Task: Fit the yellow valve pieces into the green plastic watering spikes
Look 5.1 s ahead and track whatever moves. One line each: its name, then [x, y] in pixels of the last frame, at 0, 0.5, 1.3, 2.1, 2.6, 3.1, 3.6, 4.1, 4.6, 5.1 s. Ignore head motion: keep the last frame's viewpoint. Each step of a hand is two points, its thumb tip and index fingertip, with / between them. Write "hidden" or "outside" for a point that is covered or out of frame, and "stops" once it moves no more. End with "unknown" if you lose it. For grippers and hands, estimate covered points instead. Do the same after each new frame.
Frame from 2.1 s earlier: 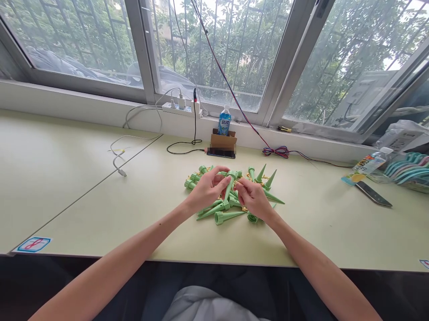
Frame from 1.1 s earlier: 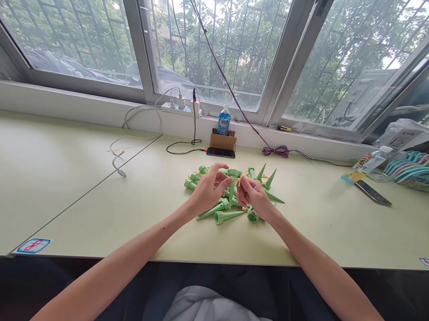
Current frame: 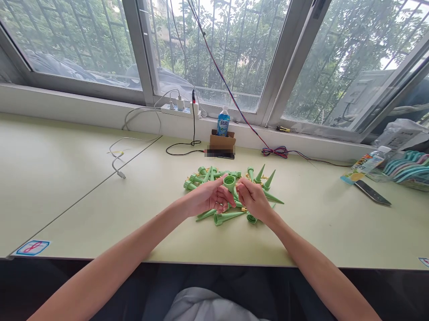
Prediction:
green plastic watering spike: [231, 185] [231, 178] [232, 180] [234, 192] [233, 189] [233, 195] [231, 195] [228, 193] [227, 187] [226, 186]
left hand: [228, 174]/[231, 201] [236, 185]/[232, 194] [233, 176]/[229, 184] [235, 186]/[228, 184] [234, 191]/[232, 188] [235, 184]/[231, 182] [234, 183]/[229, 182] [235, 180]/[231, 184] [231, 191]/[235, 184] [238, 190]/[238, 188]

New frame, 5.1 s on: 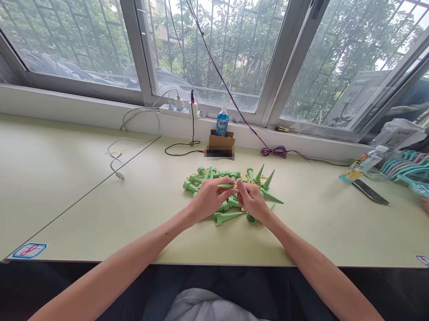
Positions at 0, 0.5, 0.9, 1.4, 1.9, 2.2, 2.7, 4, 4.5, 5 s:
green plastic watering spike: [226, 186] [226, 189] [225, 190] [225, 192] [225, 189] [226, 189] [225, 190] [223, 182] [219, 180] [216, 182]
small yellow valve piece: [236, 185] [236, 187] hidden hidden hidden hidden hidden [234, 182] [226, 187] [223, 191]
left hand: [237, 190]/[237, 188] [236, 191]/[236, 193] [236, 190]/[235, 195] [234, 192]/[233, 198] [235, 191]/[236, 191] [235, 194]/[236, 189] [233, 191]/[235, 191] [231, 185]/[230, 186] [229, 180]/[214, 191] [226, 186]/[214, 193]

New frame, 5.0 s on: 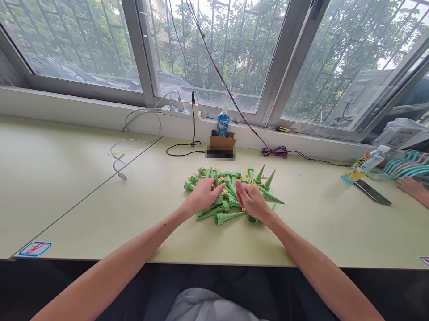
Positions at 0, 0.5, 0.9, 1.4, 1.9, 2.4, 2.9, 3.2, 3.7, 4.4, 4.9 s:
left hand: [227, 186]/[215, 193] [223, 189]/[220, 185] [227, 185]/[224, 189] [229, 190]/[226, 196] [230, 190]/[227, 196] [230, 190]/[228, 197] [230, 190]/[228, 197] [229, 190]/[228, 197] [230, 191]/[227, 197] [229, 190]/[226, 197] [226, 185]/[224, 191]
right hand: [236, 181]/[242, 202] [235, 183]/[241, 203] [237, 181]/[241, 198] [232, 193]/[238, 200] [237, 191]/[235, 188] [239, 192]/[235, 191] [241, 194]/[236, 194] [241, 193]/[236, 195] [237, 193]/[233, 187] [237, 197]/[234, 188] [239, 191]/[234, 181]

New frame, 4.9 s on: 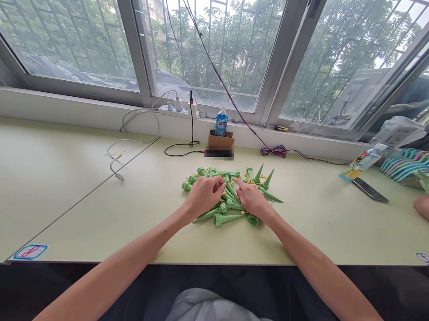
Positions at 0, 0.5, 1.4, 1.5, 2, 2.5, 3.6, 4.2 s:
left hand: [225, 184]/[222, 191] [224, 185]/[222, 191] [225, 192]/[220, 196] [225, 193]/[221, 196] [224, 199]/[222, 196] [221, 197]/[221, 196] stops
right hand: [238, 191]/[232, 180] [238, 192]/[233, 191] [238, 195]/[236, 197] [238, 194]/[236, 196] [237, 188]/[237, 191] [235, 188]/[235, 191] [233, 190]/[228, 192] [231, 194]/[228, 193]

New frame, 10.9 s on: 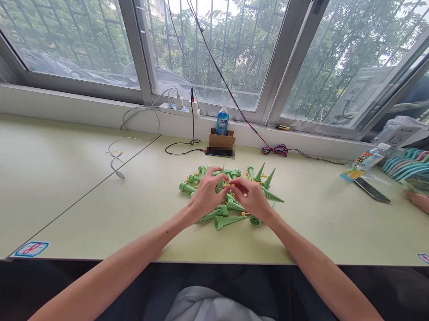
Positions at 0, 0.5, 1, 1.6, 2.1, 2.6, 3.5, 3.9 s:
green plastic watering spike: [221, 185] [224, 179] stops
left hand: [227, 187]/[230, 183] [230, 188]/[233, 180] [235, 184]/[231, 178] stops

